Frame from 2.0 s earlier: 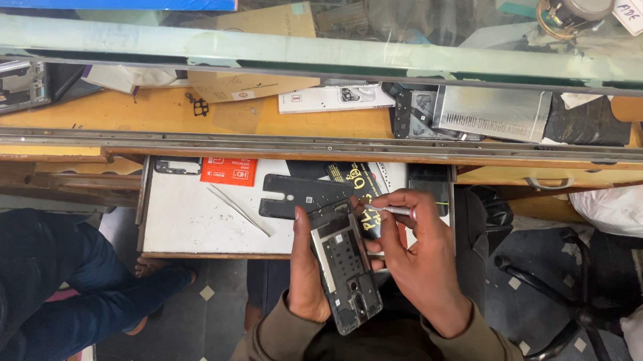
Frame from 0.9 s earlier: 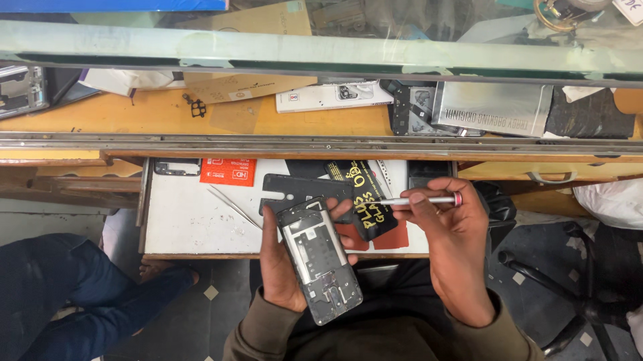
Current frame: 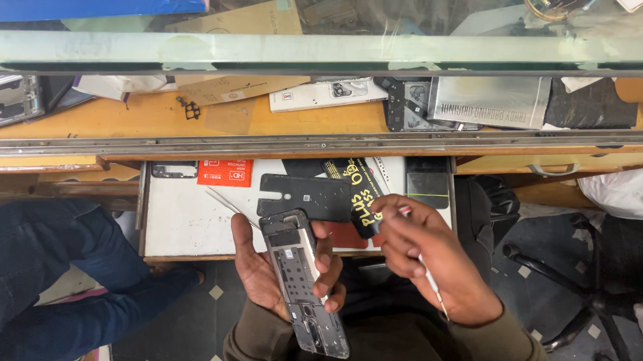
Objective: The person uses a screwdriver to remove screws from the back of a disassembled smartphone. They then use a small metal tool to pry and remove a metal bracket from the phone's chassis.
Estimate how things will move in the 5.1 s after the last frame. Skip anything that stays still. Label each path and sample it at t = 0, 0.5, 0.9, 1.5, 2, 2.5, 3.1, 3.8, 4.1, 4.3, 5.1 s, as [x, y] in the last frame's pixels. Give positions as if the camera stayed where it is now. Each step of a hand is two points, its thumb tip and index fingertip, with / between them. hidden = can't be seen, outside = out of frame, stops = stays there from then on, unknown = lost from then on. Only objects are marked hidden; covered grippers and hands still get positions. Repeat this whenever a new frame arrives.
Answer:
disassembled smartphone with exposed chassis: [302, 283] [312, 290] [295, 289] [300, 289] [332, 277] [334, 272] [379, 290] [378, 288] [377, 288] [378, 288] [363, 282]
silver precision screwdriver with pink cap: [425, 266] [393, 247] [387, 205] [399, 211] [433, 239] [440, 239] [450, 271] [449, 270] [447, 270] [445, 269] [429, 234]
left hand: [232, 220]/[321, 230] [238, 224]/[336, 229] [223, 230]/[316, 226] [228, 232]/[321, 227] [257, 215]/[358, 221] [266, 206]/[360, 214] [330, 224]/[404, 232] [329, 227]/[405, 234] [329, 230]/[400, 236] [329, 230]/[402, 235] [321, 226]/[387, 237]
right hand: [389, 216]/[374, 213] [347, 243]/[346, 233] [364, 197]/[365, 195] [384, 185]/[384, 193] [459, 218]/[443, 221] [454, 232]/[462, 231] [439, 260]/[464, 269] [433, 261]/[466, 260] [432, 259]/[462, 260] [433, 260]/[459, 260] [413, 245]/[439, 214]

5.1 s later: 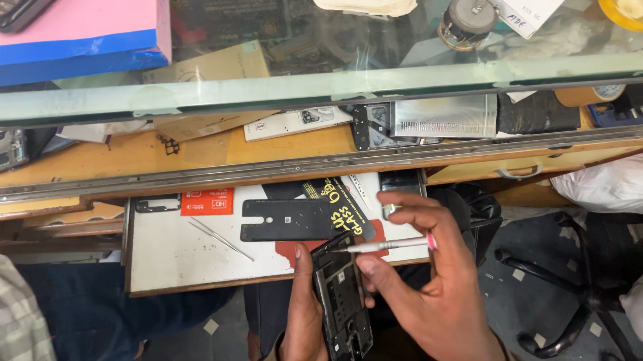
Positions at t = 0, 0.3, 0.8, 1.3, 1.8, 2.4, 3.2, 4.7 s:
disassembled smartphone with exposed chassis: [341, 298] [340, 297] [343, 301] [342, 302] [339, 301] [341, 300] [330, 285] [323, 224]
silver precision screwdriver with pink cap: [387, 246] [386, 247] [386, 252] [400, 253] [399, 250] [400, 253] [396, 286] [340, 258]
left hand: [296, 247]/[361, 251] [293, 249]/[357, 249] [296, 248]/[361, 246] [294, 248]/[363, 248] [290, 248]/[360, 248] [290, 246]/[363, 249] [265, 232]/[338, 226] [276, 199]/[304, 183]
right hand: [375, 257]/[393, 225] [381, 254]/[398, 227] [387, 259]/[398, 227] [395, 255]/[413, 231] [395, 246]/[415, 226] [396, 252]/[418, 231] [368, 294]/[354, 292] [347, 246]/[325, 212]

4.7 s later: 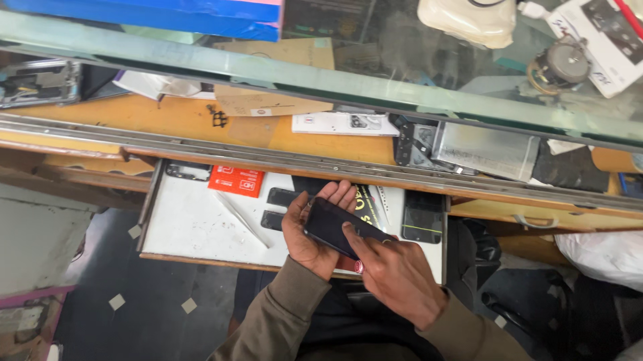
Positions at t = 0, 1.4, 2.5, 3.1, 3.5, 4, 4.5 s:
disassembled smartphone with exposed chassis: [347, 231] [367, 252] [372, 268] [375, 269] [372, 269] [371, 264] [367, 253]
silver precision screwdriver with pink cap: [359, 268] [410, 260] [423, 295] [422, 292] [421, 291] [418, 289] [378, 299]
left hand: [303, 195]/[334, 186] [330, 218]/[327, 198] [339, 247]/[329, 237] [346, 244]/[337, 237] [340, 242]/[332, 234] [341, 243]/[334, 234] [317, 218]/[343, 215]
right hand: [367, 257]/[354, 219] [377, 269]/[369, 239] [378, 302]/[370, 271] [377, 299]/[368, 272] [376, 300]/[368, 268] [375, 295]/[369, 265] [383, 289]/[367, 242]

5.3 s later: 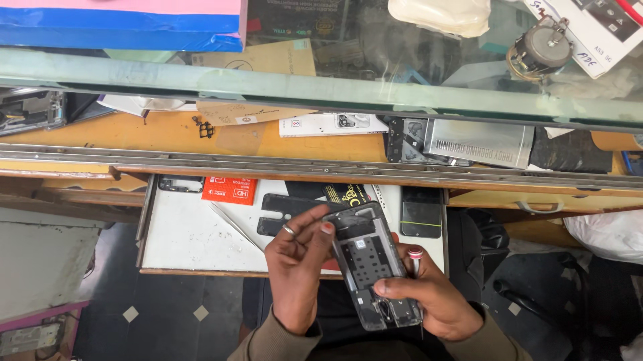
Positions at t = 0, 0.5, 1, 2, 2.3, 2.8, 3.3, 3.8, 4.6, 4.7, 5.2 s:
disassembled smartphone with exposed chassis: [371, 266] [365, 282] [360, 294] [322, 303] [324, 303] [349, 308] [350, 309] [351, 309] [352, 308] [352, 308] [335, 302]
silver precision screwdriver with pink cap: [416, 266] [406, 279] [399, 285] [437, 253] [457, 251] [410, 282] [408, 280] [406, 277] [409, 277] [414, 278] [443, 227]
left hand: [326, 227]/[327, 210] [331, 239]/[326, 226] [300, 236]/[338, 223] [268, 243]/[325, 236] [272, 242]/[329, 236] [301, 246]/[361, 242] [303, 246]/[362, 243] [305, 244]/[364, 243] [307, 245]/[365, 243] [306, 243]/[365, 241] [301, 238]/[345, 234]
right hand: [381, 286]/[371, 256] [376, 300]/[377, 272] [375, 304]/[357, 279] [423, 236]/[422, 240] [447, 247]/[465, 230] [401, 280]/[423, 272] [399, 278]/[417, 269] [398, 276]/[418, 269] [400, 277]/[419, 268] [406, 276]/[429, 264] [439, 230]/[429, 222]

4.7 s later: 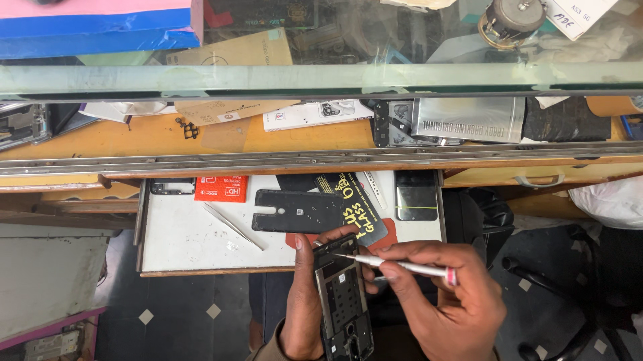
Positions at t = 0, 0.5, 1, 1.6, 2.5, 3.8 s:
disassembled smartphone with exposed chassis: [344, 299] [327, 294] [322, 278] [348, 256] [354, 240] [365, 226]
silver precision screwdriver with pink cap: [400, 265] [434, 211] [371, 284] [376, 297] [372, 287] [419, 218]
left hand: [293, 237]/[355, 231] [287, 232]/[336, 225] [264, 214]/[325, 199] [281, 215]/[324, 206] [282, 206]/[322, 194] [309, 209]/[333, 207]
right hand: [392, 263]/[414, 250] [429, 214]/[420, 206] [333, 300]/[325, 292] [364, 286]/[353, 243] [367, 267]/[353, 227] [377, 250]/[370, 234]

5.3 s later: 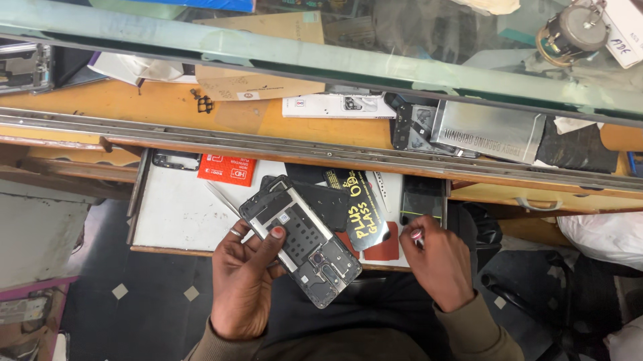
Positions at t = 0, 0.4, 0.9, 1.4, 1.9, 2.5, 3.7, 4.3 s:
disassembled smartphone with exposed chassis: [299, 244] [272, 245] [281, 245] [317, 262] [352, 299] [357, 311] [322, 305] [324, 306]
silver precision screwdriver with pink cap: [418, 240] [350, 220] [377, 223] [418, 228] [453, 244] [429, 248] [435, 236] [394, 189]
left hand: [276, 232]/[270, 216] [247, 238]/[241, 220] [256, 234]/[251, 216] [300, 245]/[294, 221] [340, 263]/[341, 250] [348, 262]/[352, 267] [309, 252]/[315, 269] [312, 252]/[320, 263]
right hand: [405, 233]/[410, 231] [337, 217]/[341, 213] [351, 219]/[351, 220] [393, 220]/[388, 231] [503, 218]/[470, 230] [486, 229]/[453, 241] [419, 219]/[429, 220] [387, 186]/[393, 180]

